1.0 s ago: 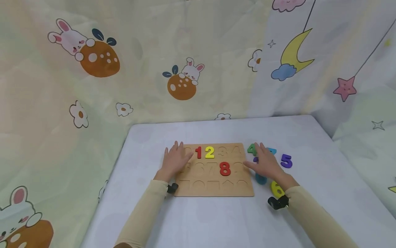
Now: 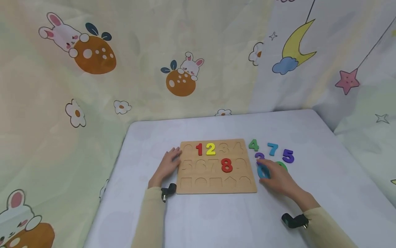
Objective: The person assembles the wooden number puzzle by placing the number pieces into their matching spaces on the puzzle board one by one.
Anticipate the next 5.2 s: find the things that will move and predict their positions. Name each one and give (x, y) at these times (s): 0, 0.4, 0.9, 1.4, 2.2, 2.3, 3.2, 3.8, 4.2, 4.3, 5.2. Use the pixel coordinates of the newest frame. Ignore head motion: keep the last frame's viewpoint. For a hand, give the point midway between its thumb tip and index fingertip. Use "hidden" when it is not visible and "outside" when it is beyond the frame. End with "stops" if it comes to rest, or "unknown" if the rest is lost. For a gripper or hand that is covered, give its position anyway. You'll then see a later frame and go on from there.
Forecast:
blue number 0 piece: (263, 172) (263, 171) (258, 168) (244, 160) (227, 153) (225, 153) (214, 152) (210, 151) (205, 150) (203, 150) (197, 150)
left hand: (181, 155) (182, 159) stops
right hand: (262, 171) (264, 172) (260, 167) (245, 159) (228, 153) (225, 152) (215, 151) (210, 149) (205, 149) (204, 149) (197, 148)

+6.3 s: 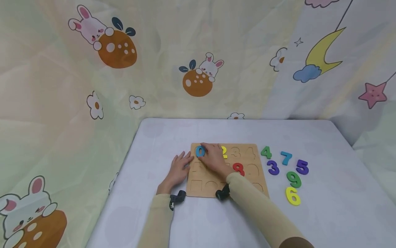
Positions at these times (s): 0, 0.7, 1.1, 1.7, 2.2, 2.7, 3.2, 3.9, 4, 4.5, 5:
right hand: (201, 150) (199, 151) (202, 150) (212, 153) (224, 153) (241, 156) (260, 155) (274, 159) (274, 160) (272, 165) (271, 161)

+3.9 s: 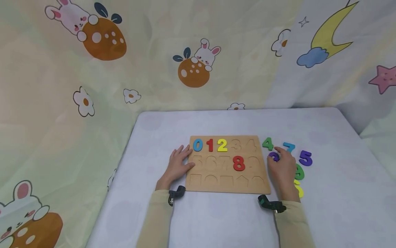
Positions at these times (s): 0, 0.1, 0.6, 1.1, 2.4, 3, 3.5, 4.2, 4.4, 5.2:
purple number 3 piece: (274, 158) (274, 158) (271, 159) (269, 155) (245, 148) (239, 146) (236, 146) stops
right hand: (276, 152) (276, 153) (274, 158) (273, 154) (246, 148) (241, 145) (238, 144) (239, 145) (241, 143) (268, 142)

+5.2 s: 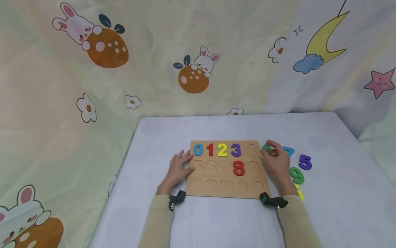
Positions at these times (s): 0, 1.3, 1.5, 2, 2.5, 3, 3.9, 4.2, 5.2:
green number 4 piece: (267, 148) (266, 150) (266, 150) (267, 153) (266, 152) (261, 151) (254, 151) stops
right hand: (267, 146) (271, 150) (271, 151) (270, 153) (271, 153) (266, 150) (259, 151) stops

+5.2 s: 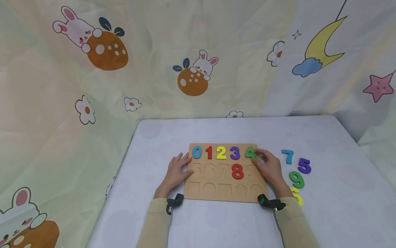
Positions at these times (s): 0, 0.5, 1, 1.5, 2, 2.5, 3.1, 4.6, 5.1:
purple number 5 piece: (304, 165) (304, 165) (304, 165) (304, 165) (304, 165) (304, 165) (304, 165) (268, 158) (257, 158)
right hand: (257, 155) (257, 154) (264, 152) (277, 153) (309, 159) (311, 162) (308, 164) (273, 156) (261, 157)

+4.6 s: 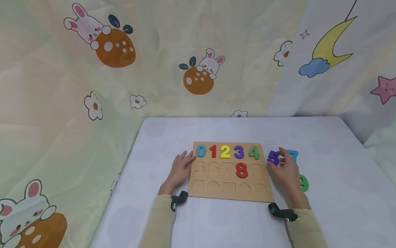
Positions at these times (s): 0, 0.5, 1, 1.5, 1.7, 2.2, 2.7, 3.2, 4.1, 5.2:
purple number 5 piece: (273, 158) (262, 158) (252, 159) (240, 162) (239, 162) (229, 165) (218, 167) (210, 171) (201, 170) (200, 168)
right hand: (278, 156) (266, 156) (254, 158) (240, 162) (238, 162) (229, 165) (217, 167) (208, 170) (199, 171) (199, 170)

